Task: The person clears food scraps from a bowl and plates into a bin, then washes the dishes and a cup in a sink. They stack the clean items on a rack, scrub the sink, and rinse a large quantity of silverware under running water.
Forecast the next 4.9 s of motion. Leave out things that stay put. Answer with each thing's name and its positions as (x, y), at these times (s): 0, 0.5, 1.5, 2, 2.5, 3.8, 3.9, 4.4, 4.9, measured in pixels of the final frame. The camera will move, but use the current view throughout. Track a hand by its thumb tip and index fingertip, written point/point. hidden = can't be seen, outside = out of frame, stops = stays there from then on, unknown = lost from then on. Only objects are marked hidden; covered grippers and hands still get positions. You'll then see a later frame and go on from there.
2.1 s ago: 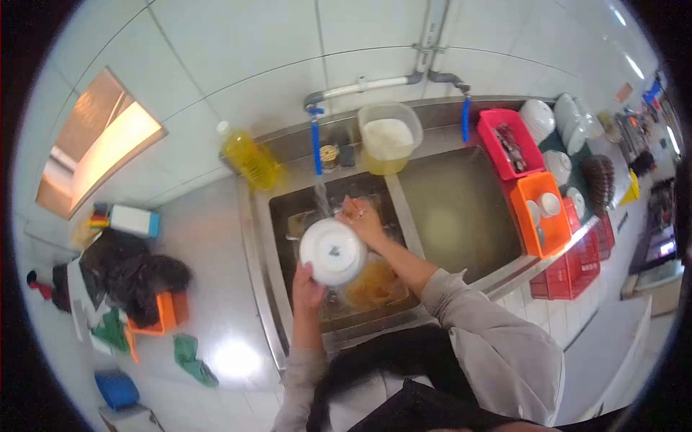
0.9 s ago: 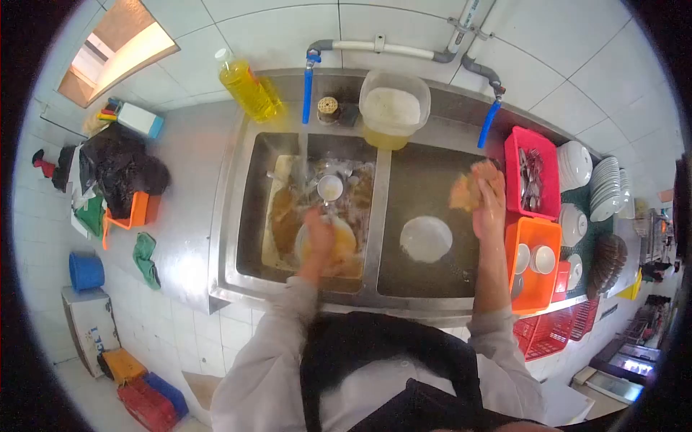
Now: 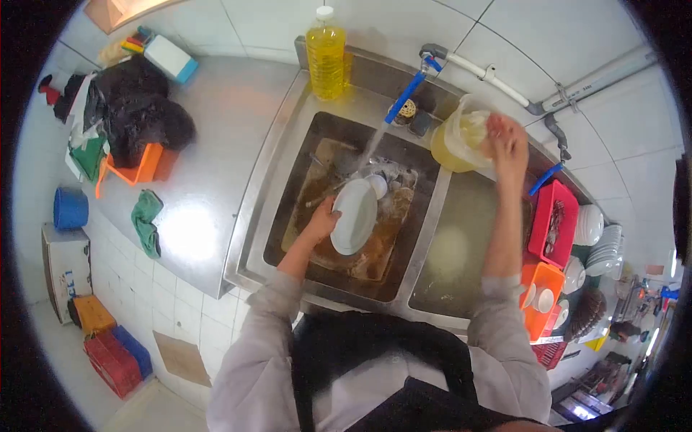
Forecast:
white plate: (354, 216) (352, 214) (359, 226) (349, 223) (378, 230) (476, 270) (464, 271) (459, 241) (459, 241)
orange-yellow dish sponge: (484, 132) (370, 237) (354, 203) (350, 239) (442, 226) (514, 257) (517, 255) (484, 131) (476, 135)
left hand: (339, 215)/(337, 196) (327, 201)/(332, 196) (330, 215)/(336, 206) (307, 209)/(320, 205) (323, 212)/(341, 202) (476, 276)/(471, 272) (460, 287)/(456, 279) (371, 200)/(364, 192) (358, 196)/(352, 193)
right hand: (501, 131)/(497, 125) (359, 243)/(355, 233) (337, 229)/(341, 207) (329, 266)/(327, 243) (412, 235)/(415, 226) (533, 251)/(529, 247) (539, 249)/(534, 244) (480, 137)/(482, 126) (479, 122)/(477, 114)

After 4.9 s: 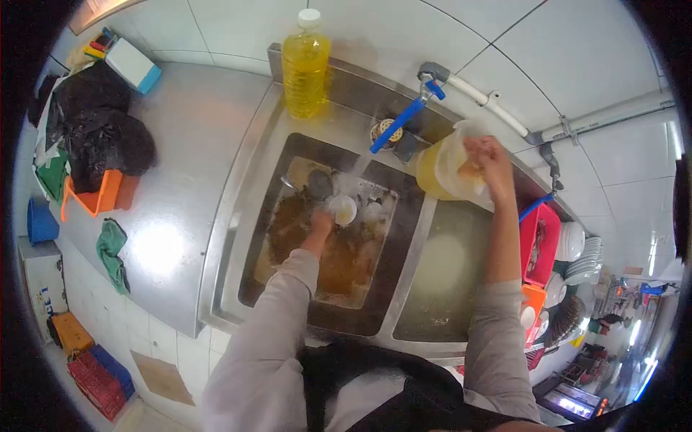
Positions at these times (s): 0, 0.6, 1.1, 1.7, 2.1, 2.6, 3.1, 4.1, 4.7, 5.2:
small white cup: (342, 210) (311, 226) (331, 237) (444, 270) (468, 285) stops
small gray cup: (319, 184) (319, 184) (319, 184) (319, 184) (320, 184) (313, 184) (315, 210) (331, 263) (365, 284) (410, 326)
orange-yellow dish sponge: (471, 167) (329, 218) (357, 234) (477, 266) (505, 212) (466, 167) (471, 217) (343, 247) (363, 236) (466, 163)
left hand: (333, 218)/(327, 214) (290, 209)/(314, 213) (318, 233)/(330, 232) (439, 278)/(445, 275) (320, 196)/(309, 185) (326, 191)/(320, 174) (322, 221)/(318, 195) (330, 255)/(349, 256) (359, 270)/(365, 264) (415, 335)/(419, 329)
right hand: (475, 154)/(473, 144) (304, 250)/(308, 229) (373, 226)/(369, 232) (504, 266)/(501, 259) (520, 222)/(535, 210) (460, 162)/(461, 158) (496, 219)/(503, 205) (323, 277)/(347, 272) (367, 270)/(380, 268) (518, 235)/(532, 227)

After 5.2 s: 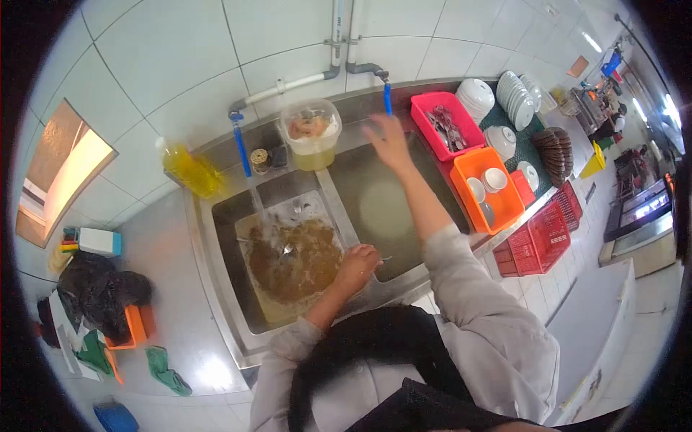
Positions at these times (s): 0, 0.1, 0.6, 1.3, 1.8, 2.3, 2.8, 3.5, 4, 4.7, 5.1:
white plate: (385, 210) (385, 210) (385, 210) (385, 210) (385, 210) (385, 210) (385, 210) (385, 210) (385, 210) (395, 219) (439, 164)
small white cup: (422, 203) (422, 203) (406, 216) (423, 201) (428, 203) (498, 162) (494, 178) stops
small gray cup: (374, 262) hidden hidden hidden (390, 241) (393, 224) (482, 202) (487, 212) stops
left hand: (378, 264)/(378, 258) (384, 263)/(385, 259) (379, 262)/(377, 264) (379, 259)/(376, 253) (387, 246)/(382, 244) (392, 236)/(390, 234) (481, 217)/(482, 214) (369, 227)/(350, 214) (354, 238)/(332, 226) stops
right hand: (365, 133)/(374, 118) (406, 167)/(415, 159) (406, 218)/(404, 217) (422, 211)/(424, 198) (440, 209)/(434, 203) (503, 168)/(511, 162) (508, 198)/(517, 191) (429, 215)/(429, 204) (396, 232)/(395, 228) (406, 213)/(404, 205) (449, 164)/(442, 150)

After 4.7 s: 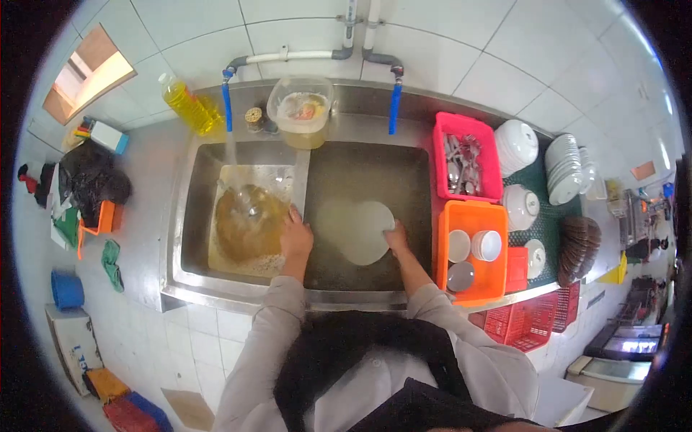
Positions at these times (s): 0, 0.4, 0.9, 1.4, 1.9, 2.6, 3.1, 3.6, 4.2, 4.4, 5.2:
white plate: (365, 232) (405, 200) (505, 219) (575, 219) (568, 192) stops
left hand: (306, 226)/(289, 207) (304, 228)/(290, 209) (299, 228)/(285, 209) (346, 266)/(335, 246) (340, 299)/(325, 284) (353, 297)/(341, 278) (360, 286)/(351, 264) (360, 297)/(347, 276) (363, 284)/(351, 262) (366, 271)/(355, 251) (343, 245)/(337, 241)
right hand: (384, 231)/(387, 222) (429, 205)/(430, 185) (518, 239)/(527, 231) (577, 221)/(580, 222) (574, 176)/(580, 189) (559, 193)/(560, 205) (563, 192)/(563, 202) (543, 183)/(565, 199) (544, 188)/(565, 199) (545, 189)/(565, 196) (510, 218)/(515, 203)

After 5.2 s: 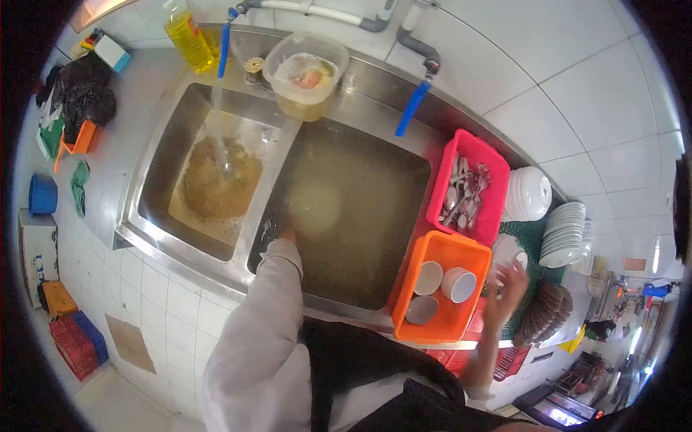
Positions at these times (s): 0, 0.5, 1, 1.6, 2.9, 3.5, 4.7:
white bowl with blue base mark: (315, 205) (322, 233) (319, 251) (339, 240) (533, 188) (519, 179) hidden
white ceramic bowl: hidden hidden (310, 250) (305, 234) (523, 198) (557, 194) (536, 191)
left hand: (310, 229)/(306, 223) (313, 231)/(313, 231) (312, 240)/(309, 233) (295, 230)/(297, 221) (507, 198)/(534, 175) (554, 206)/(568, 200) (517, 237)/(531, 200)
right hand: (494, 278)/(506, 265) (308, 255)/(314, 247) (314, 263)/(317, 261) (363, 239)/(354, 236) (552, 203)/(551, 193) (540, 189)/(539, 184) (570, 217)/(564, 208)

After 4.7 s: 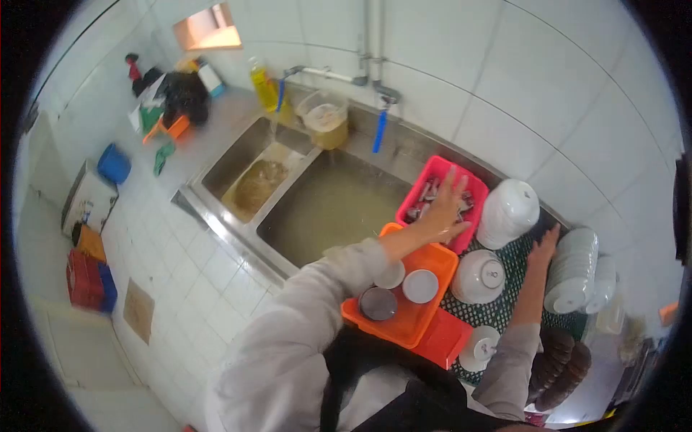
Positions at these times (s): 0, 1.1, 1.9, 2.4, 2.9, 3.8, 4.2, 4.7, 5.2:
orange-yellow dish sponge: (328, 116) (328, 116) (328, 116) (328, 116) (377, 136) (286, 178) (274, 197) (252, 192) (280, 172)
left hand: (468, 225)/(462, 176) (182, 262)/(173, 256) (208, 168)/(206, 160) (232, 135)/(228, 126) (235, 138)/(235, 128) stops
right hand: (557, 227)/(556, 225) (269, 104)/(269, 106) (289, 72)/(294, 76) (290, 72)/(297, 77) (378, 140)/(385, 135) (283, 179)/(289, 171) (261, 197)/(266, 195) (254, 179)/(255, 183) (276, 170)/(282, 171)

